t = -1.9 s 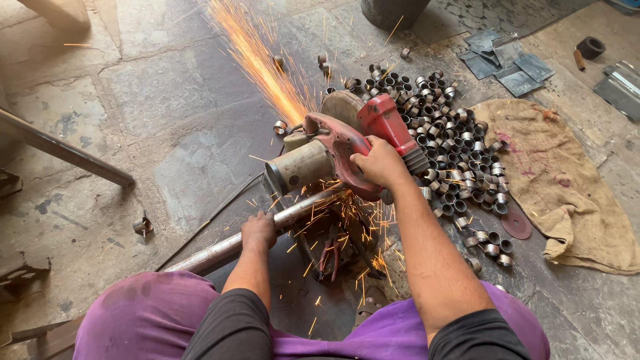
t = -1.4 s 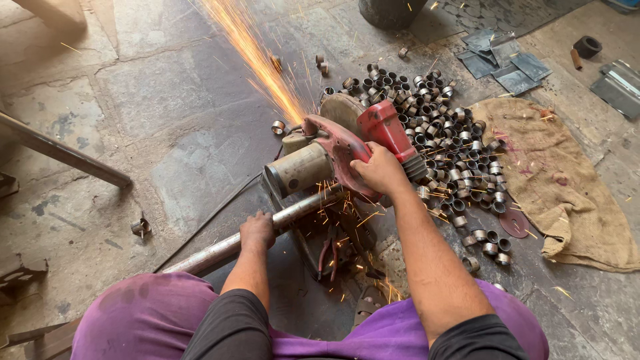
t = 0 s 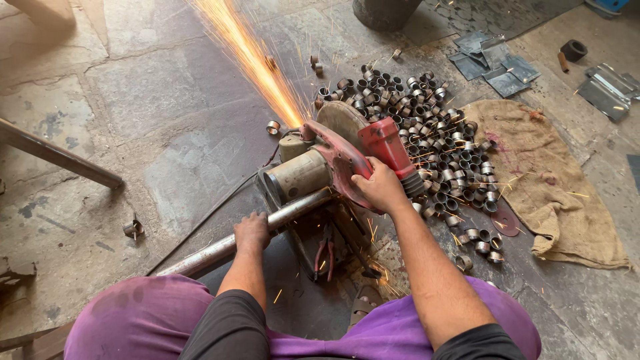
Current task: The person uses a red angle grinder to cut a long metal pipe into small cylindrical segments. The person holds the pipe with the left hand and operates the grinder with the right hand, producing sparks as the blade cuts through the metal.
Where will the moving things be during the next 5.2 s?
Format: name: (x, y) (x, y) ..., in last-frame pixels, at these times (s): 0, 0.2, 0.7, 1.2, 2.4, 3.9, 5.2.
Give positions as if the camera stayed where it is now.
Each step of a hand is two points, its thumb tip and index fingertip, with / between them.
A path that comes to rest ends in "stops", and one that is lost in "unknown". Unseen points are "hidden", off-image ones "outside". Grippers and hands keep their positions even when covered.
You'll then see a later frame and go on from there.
red chop saw: (338, 159) (339, 159) (341, 161) (342, 164) (337, 139) (328, 129) (331, 134)
long shiny metal pipe: (246, 237) (247, 237) (247, 239) (248, 239) (255, 233) (258, 221) (258, 222)
left hand: (262, 229)/(264, 220) (264, 230)/(264, 220) (270, 236)/(264, 217) (275, 242)/(260, 218) (261, 239)/(260, 221) (261, 230)/(254, 217) (265, 229)/(257, 219)
right hand: (354, 178)/(360, 163) (355, 180)/(362, 163) (357, 182)/(364, 167) (360, 184)/(367, 169) (352, 150)/(354, 143) (337, 134)/(338, 132) (338, 140)/(343, 136)

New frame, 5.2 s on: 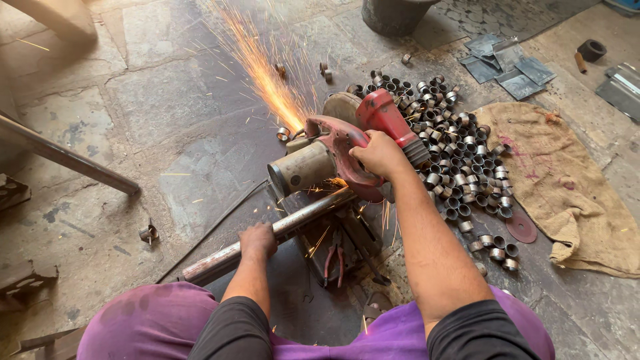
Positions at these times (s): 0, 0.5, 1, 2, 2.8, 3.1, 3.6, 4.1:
red chop saw: (344, 146) (345, 148) (345, 151) (345, 158) (350, 164) (351, 165) stops
right hand: (352, 153)/(357, 148) (354, 157)/(360, 153) (355, 162)/(361, 155) (359, 173)/(366, 160) (366, 182)/(372, 167) (366, 185)/(373, 169) (368, 188)/(374, 172) (369, 190)/(376, 174)

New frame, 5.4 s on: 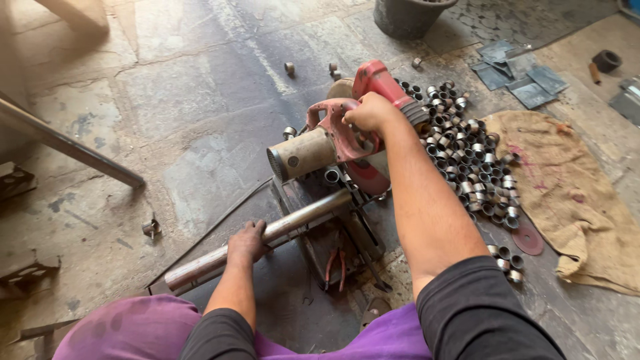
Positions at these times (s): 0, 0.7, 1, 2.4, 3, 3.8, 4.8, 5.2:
red chop saw: (346, 127) (344, 125) (344, 124) (338, 127) (339, 138) (339, 143) stops
long shiny metal pipe: (259, 240) (278, 224) (273, 230) stops
left hand: (270, 252)/(264, 225) (289, 230)/(287, 208) (278, 238)/(280, 212) (278, 239)/(270, 229) (275, 235)/(270, 230) stops
right hand: (346, 122)/(352, 122) (347, 122)/(352, 123) (346, 120)/(351, 122) (342, 124)/(345, 125) (347, 138)/(350, 135) (346, 147)/(351, 143) (348, 155)/(353, 139) (348, 158)/(352, 141)

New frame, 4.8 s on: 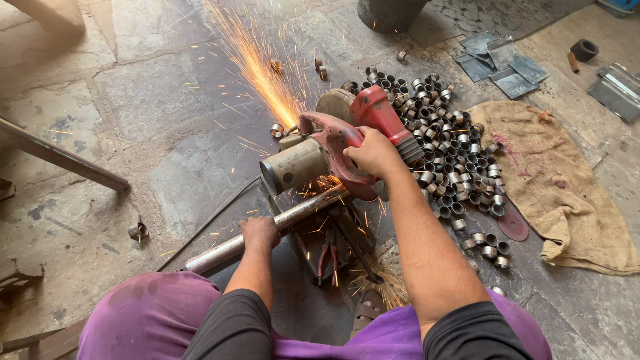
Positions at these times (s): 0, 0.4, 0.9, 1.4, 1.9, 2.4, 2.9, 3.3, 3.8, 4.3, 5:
red chop saw: (337, 143) (338, 145) (338, 147) (341, 149) (342, 152) (342, 155) (344, 159) (345, 161) (346, 163) stops
left hand: (268, 233)/(269, 230) (270, 233)/(269, 229) (271, 233)/(270, 229) (271, 232)/(271, 229) (273, 232)/(272, 229) (272, 233)/(272, 228) (276, 234)/(273, 225) (272, 233)/(272, 225) (284, 238)/(273, 226) (285, 240)/(273, 226) (288, 243)/(272, 226)
right hand: (346, 153)/(350, 137) (346, 156)/(349, 139) (350, 160)/(354, 141) (352, 166)/(357, 147) (353, 171)/(359, 151) (355, 176)/(362, 156) (357, 181)/(363, 161) (359, 185)/(365, 164) (361, 189)/(367, 169) (363, 192)/(370, 171) (367, 195)/(373, 173)

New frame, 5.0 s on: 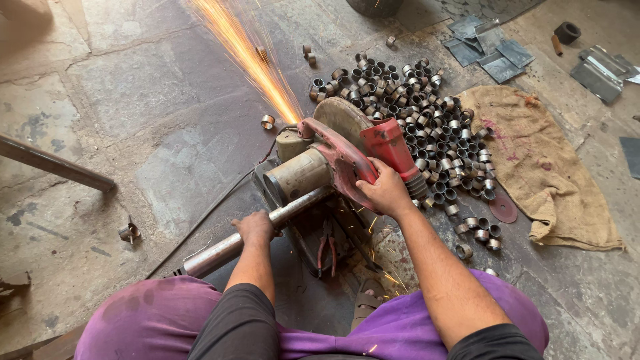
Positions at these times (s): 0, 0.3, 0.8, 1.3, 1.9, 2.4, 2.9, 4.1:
red chop saw: (340, 155) (339, 157) (325, 114) (318, 106) (315, 118) (319, 123) (320, 124) (323, 125)
long shiny metal pipe: (261, 229) (260, 229) (263, 217) (263, 212) stops
left hand: (281, 234)/(263, 218) (280, 232)/(261, 208) (251, 231)/(251, 202) (251, 226)/(254, 211) (250, 219)/(253, 208) (252, 219)/(254, 208) stops
right hand: (359, 184)/(364, 161) (359, 188)/(364, 165) (329, 114)/(329, 111) (321, 110)/(323, 106) (327, 124)/(327, 121) (329, 131)/(331, 123) (331, 132)/(333, 124) (332, 138)/(338, 128)

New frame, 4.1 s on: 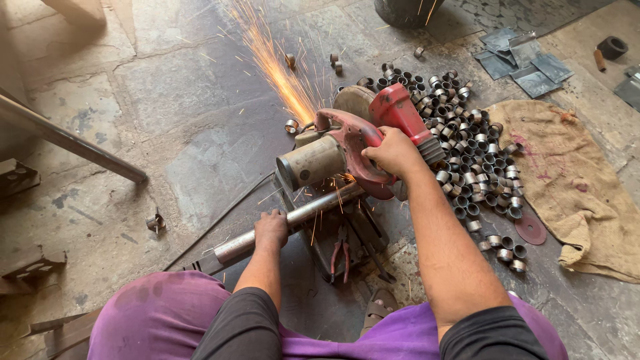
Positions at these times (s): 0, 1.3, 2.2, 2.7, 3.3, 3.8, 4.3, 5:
red chop saw: (356, 141) (356, 148) (358, 153) (359, 157) (360, 159) (361, 161) (363, 161) (362, 154)
left hand: (279, 227)/(282, 217) (281, 229)/(285, 219) (281, 228)/(285, 218) (282, 228)/(285, 218) (284, 230)/(285, 218) (291, 239)/(285, 216) (295, 242)/(284, 198) (286, 234)/(281, 198)
right hand: (364, 155)/(371, 145) (372, 165)/(374, 150) (374, 175)/(378, 158) (375, 180)/(381, 163) (376, 184)/(383, 166) (378, 188)/(385, 170) (380, 190)/(387, 172) (377, 175)/(380, 159)

